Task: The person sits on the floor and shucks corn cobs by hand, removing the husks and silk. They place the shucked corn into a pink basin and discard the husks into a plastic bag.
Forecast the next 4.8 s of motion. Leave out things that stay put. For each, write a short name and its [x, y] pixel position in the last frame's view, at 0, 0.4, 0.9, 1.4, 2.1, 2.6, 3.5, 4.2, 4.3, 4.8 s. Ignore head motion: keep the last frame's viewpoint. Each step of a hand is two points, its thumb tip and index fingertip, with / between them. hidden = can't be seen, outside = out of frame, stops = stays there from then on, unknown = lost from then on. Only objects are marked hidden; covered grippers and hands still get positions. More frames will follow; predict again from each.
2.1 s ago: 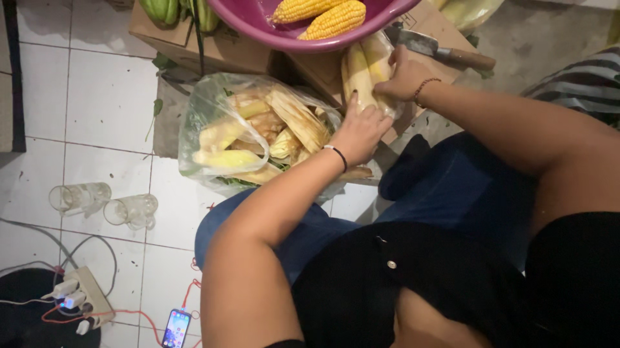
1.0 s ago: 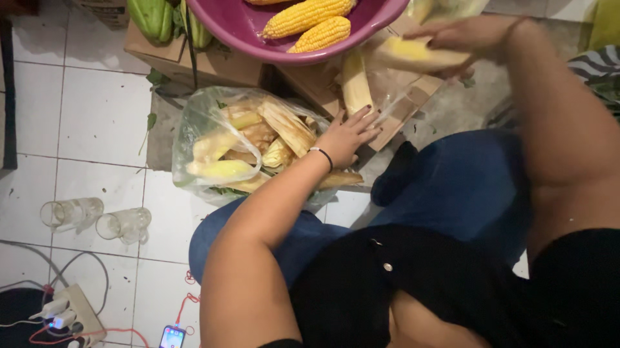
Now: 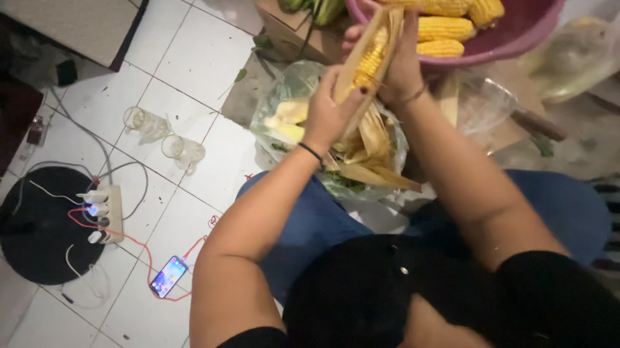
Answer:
corn cob with tan husk: [371, 60] [368, 71] [362, 68] [338, 72] [292, 83] [334, 75] [341, 56] [307, 60] [298, 72] [290, 76]
left hand: [364, 89]/[351, 72] [370, 96]/[352, 81] [365, 91]/[352, 83] [339, 49]/[336, 50] [261, 40]/[269, 41] [319, 41]/[324, 40] [340, 56]/[325, 48] [308, 41]/[301, 46] [286, 38]/[283, 41] [256, 40]/[258, 46]
right hand: [411, 13]/[365, 12] [385, 35]/[364, 37] [398, 38]/[381, 37] [401, 48]/[384, 59] [339, 155]/[335, 151] [343, 48]/[348, 37] [377, 21]/[363, 28] [354, 43]/[352, 66] [345, 57]/[350, 79] [333, 107]/[346, 102]

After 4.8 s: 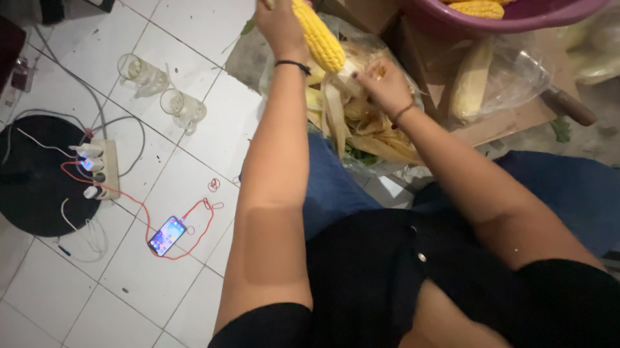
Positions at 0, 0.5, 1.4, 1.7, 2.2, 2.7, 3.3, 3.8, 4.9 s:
corn cob with tan husk: [314, 33] [319, 23] [325, 25] [327, 26] [373, 36] [382, 46] [343, 35] [282, 11] [341, 43]
right hand: [357, 73]/[371, 69] [327, 76]/[330, 60] [345, 78]/[359, 60] [323, 84]/[320, 65] [374, 12]/outside outside outside/[405, 27] [357, 79]/[357, 80] [360, 64]/[349, 61]

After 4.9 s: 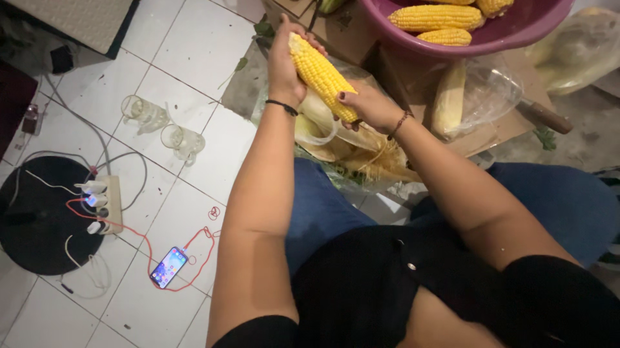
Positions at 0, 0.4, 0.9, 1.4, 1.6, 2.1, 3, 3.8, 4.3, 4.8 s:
corn cob with tan husk: [323, 77] [320, 85] [329, 65] [302, 60] [309, 57] [332, 61] [298, 58] [284, 61] [318, 68] [330, 54]
left hand: [282, 20]/[300, 35] [320, 49]/[326, 49] [301, 24]/[321, 29] [271, 17]/[284, 23] [275, 18]/[293, 28] [331, 29]/[327, 28] [261, 21]/[275, 24] [232, 25]/[255, 20] [264, 22]/[283, 27] [293, 29]/[321, 29]
right hand: [342, 95]/[333, 92] [355, 83]/[324, 115] [356, 67]/[337, 92] [342, 103]/[335, 81] [346, 95]/[322, 59] [352, 69]/[344, 63] [347, 87]/[338, 91] [343, 116]/[347, 111] [352, 89]/[333, 94] [358, 68]/[336, 99]

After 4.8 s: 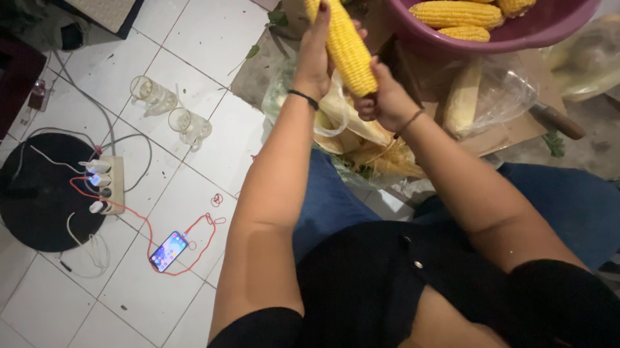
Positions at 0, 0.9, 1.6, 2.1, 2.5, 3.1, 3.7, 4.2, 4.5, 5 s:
corn cob with tan husk: [346, 43] [291, 34] outside outside [449, 28] [449, 28] [449, 28] [449, 28] [449, 28] hidden
corn cob with pale husk: [463, 97] [463, 97] [463, 97] [463, 97] [463, 97] [460, 105] [350, 79] [363, 95] [322, 63] [332, 93]
small clear plastic bag: [502, 93] [502, 93] [502, 93] [502, 93] [502, 93] [482, 101] [365, 75] [377, 98] [351, 96] [369, 143]
left hand: [311, 14]/[340, 16] [245, 8]/[271, 2] [342, 103]/[344, 67] [327, 116]/[309, 95] [338, 95]/[333, 75] [366, 91]/[365, 70] [360, 55]/[352, 45] [373, 81]/[366, 46] [308, 22]/[303, 20] [335, 52]/[336, 59]
right hand: [375, 58]/[349, 89] [353, 81]/[356, 53] outside outside [434, 115]/[437, 119] [442, 108]/[453, 110] [355, 95]/[368, 62] [404, 50]/[399, 44] [384, 81]/[380, 82] [370, 123]/[360, 96]

